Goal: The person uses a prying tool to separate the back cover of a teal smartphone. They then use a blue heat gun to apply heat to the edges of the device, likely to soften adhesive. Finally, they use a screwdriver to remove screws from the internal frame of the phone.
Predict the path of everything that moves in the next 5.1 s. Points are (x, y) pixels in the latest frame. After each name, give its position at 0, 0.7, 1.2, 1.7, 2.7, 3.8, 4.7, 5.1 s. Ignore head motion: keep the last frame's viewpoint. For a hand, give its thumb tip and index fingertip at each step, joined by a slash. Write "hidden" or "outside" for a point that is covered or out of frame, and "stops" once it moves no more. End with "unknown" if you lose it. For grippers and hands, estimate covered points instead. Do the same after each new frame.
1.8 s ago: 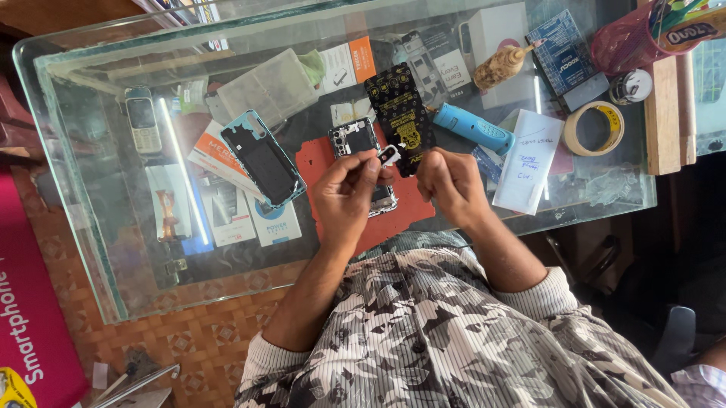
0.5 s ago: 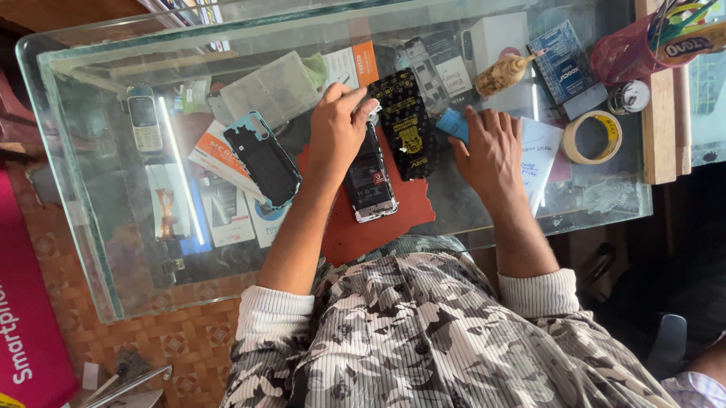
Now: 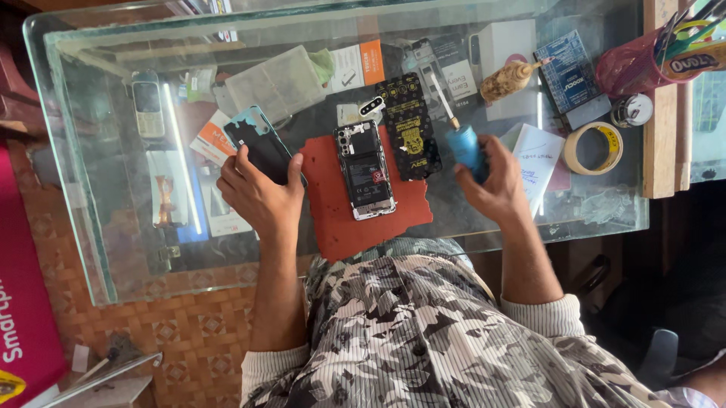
opened teal smartphone with exposed battery: (365, 170) (352, 163) (379, 163) (391, 167) (309, 202) (317, 223) (325, 226) (322, 230)
blue electric tool with metal shaft: (466, 152) (428, 199) (435, 191) (422, 192) (437, 266) (436, 273) (435, 278) (439, 273)
teal phone back cover: (263, 150) (240, 159) stops
left hand: (298, 153)/(244, 146) (373, 168)/(311, 141) (407, 168)/(341, 128) (402, 182)/(356, 145) (358, 215)/(330, 171) (359, 238)/(337, 193) (360, 243)/(342, 193) (357, 245)/(341, 193)
right hand: (456, 165)/(471, 142) (425, 197)/(418, 185) (409, 207)/(433, 184) (407, 208)/(425, 181) (436, 282)/(437, 237) (434, 284)/(443, 248) stops

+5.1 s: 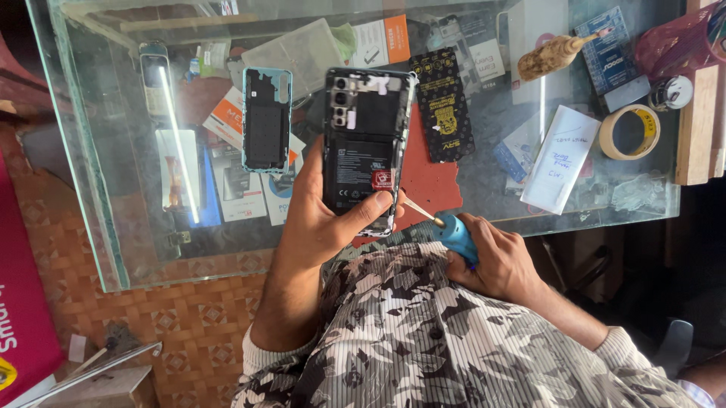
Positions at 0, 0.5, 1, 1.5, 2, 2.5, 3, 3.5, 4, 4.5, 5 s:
opened teal smartphone with exposed battery: (365, 148) (328, 121) (321, 129) (313, 134) (309, 145) (316, 133) (319, 149) (323, 153) (354, 122) stops
blue electric tool with metal shaft: (456, 236) (443, 233) (436, 235) (435, 235) (436, 234) (436, 235) (435, 237) (437, 235) stops
left hand: (383, 192)/(369, 138) (329, 149)/(369, 107) (274, 187)/(376, 125) (268, 200)/(362, 122) (274, 214)/(354, 125) (279, 204)/(377, 123) (293, 207)/(350, 102) (294, 225)/(354, 108) (290, 209)/(391, 88) (295, 222)/(397, 96) (295, 221)/(399, 98)
right hand: (451, 251)/(462, 215) (439, 252)/(446, 209) (433, 255)/(439, 213) (432, 254)/(439, 212) (432, 254)/(439, 213) (432, 255)/(438, 214) (433, 256)/(438, 213) (433, 254)/(439, 214) (435, 251)/(447, 212) stops

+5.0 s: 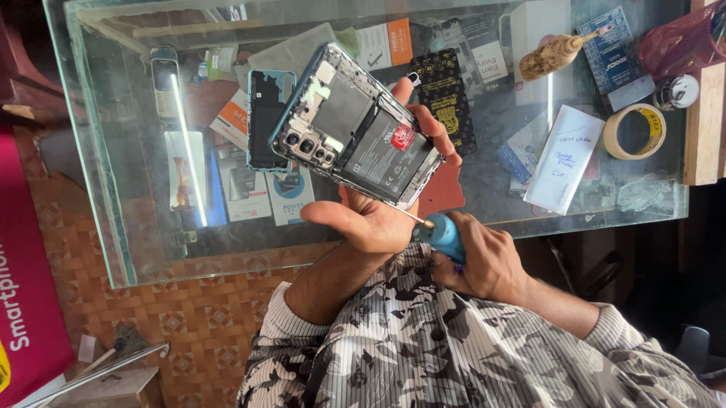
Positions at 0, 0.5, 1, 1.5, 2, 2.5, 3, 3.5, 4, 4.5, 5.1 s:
opened teal smartphone with exposed battery: (357, 129) (360, 129) (363, 128) (365, 128) (366, 124) (368, 123) (351, 118) (346, 120) (342, 129) (348, 127) (326, 152)
left hand: (296, 226)/(399, 102) (303, 227)/(401, 100) (303, 221)/(403, 98) (308, 215)/(404, 97) (311, 210)/(404, 95) (315, 205)/(404, 96) (296, 191)/(387, 91) (294, 202)/(384, 91) (292, 222)/(385, 105) (298, 225)/(393, 104) (290, 237)/(364, 105)

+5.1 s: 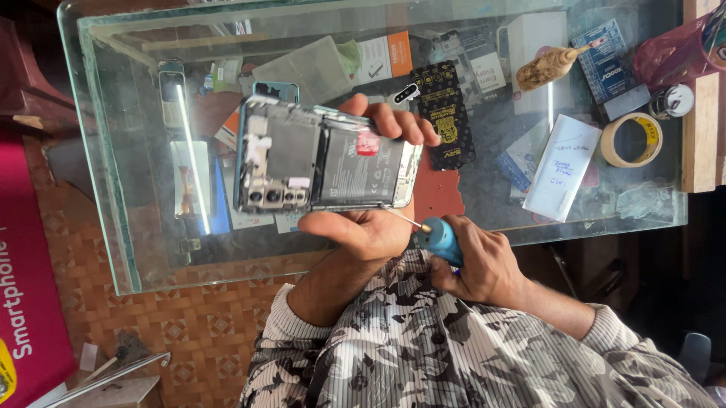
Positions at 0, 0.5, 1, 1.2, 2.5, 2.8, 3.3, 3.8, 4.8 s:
opened teal smartphone with exposed battery: (329, 156) (313, 171) (320, 158) (330, 140) (352, 129) (351, 127) (355, 128) (360, 129) (343, 120)
blue electric tool with metal shaft: (441, 240) (441, 241) (441, 241) (440, 241) (440, 240) (440, 239) (440, 238) (439, 237) (464, 209)
left hand: (292, 239)/(366, 111) (288, 249)/(342, 116) (286, 235)/(353, 113) (291, 212)/(373, 108) (286, 221)/(395, 108) (282, 209)/(394, 103) (292, 219)/(398, 107) (304, 217)/(404, 106) (298, 152)/(371, 91)
right hand: (437, 257)/(449, 218) (436, 258)/(448, 219) (436, 257)/(447, 219) (437, 257)/(449, 218) (436, 257)/(448, 219) (436, 256)/(447, 219) (435, 257)/(444, 217) (434, 256)/(443, 216) (489, 241)/(443, 178)

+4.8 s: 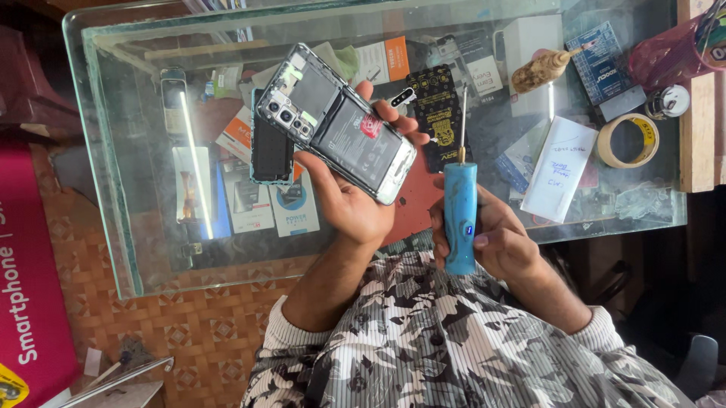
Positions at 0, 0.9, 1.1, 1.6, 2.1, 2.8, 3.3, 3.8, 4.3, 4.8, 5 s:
opened teal smartphone with exposed battery: (337, 125) (354, 135) (358, 133) (368, 125) (373, 128) (372, 133) (382, 135) (364, 132) (355, 126) (349, 138) (347, 141)
blue electric tool with metal shaft: (459, 211) (459, 210) (463, 210) (470, 220) (477, 222) (472, 223) (475, 220) (470, 220) (468, 220) stops
left hand: (294, 156)/(365, 95) (393, 160)/(376, 125) (397, 168)/(357, 119) (405, 182)/(366, 113) (406, 187)/(367, 117) (407, 187)/(376, 132) (400, 183)/(380, 137) (400, 166)/(375, 125) (406, 168)/(370, 120) (414, 173)/(407, 152) (414, 174)/(410, 152)
right hand: (484, 242)/(439, 180) (460, 247)/(445, 179) (473, 249)/(449, 178) (471, 238)/(470, 201) (473, 237)/(477, 201) (468, 238)/(475, 205) (471, 235)/(478, 201) (469, 234)/(470, 200) (466, 236)/(469, 200) (461, 240)/(467, 201) (461, 240)/(466, 201)

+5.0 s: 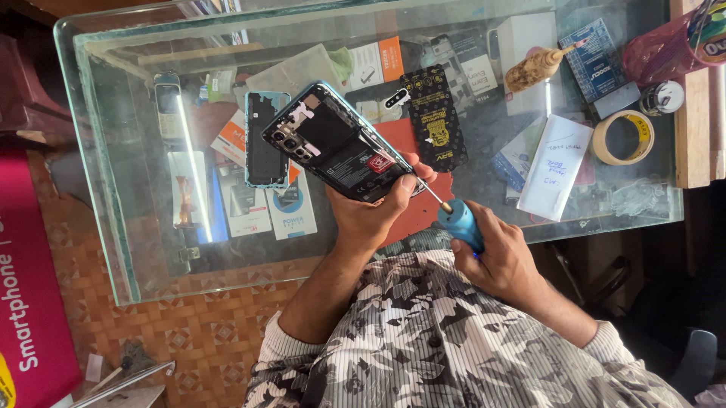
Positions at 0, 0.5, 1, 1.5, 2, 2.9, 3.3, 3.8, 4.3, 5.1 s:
opened teal smartphone with exposed battery: (341, 145) (336, 145) (340, 147) (341, 147) (345, 149) (348, 148) (349, 148) (347, 146) (351, 145) (355, 141)
left hand: (409, 177)/(404, 156) (407, 176)/(398, 156) (421, 181)/(405, 159) (417, 178)/(409, 164) (419, 179)/(411, 168) (418, 177)/(411, 165) (419, 175)/(417, 167) (417, 174)/(412, 168) (417, 173)/(412, 168) (395, 164)/(384, 138)

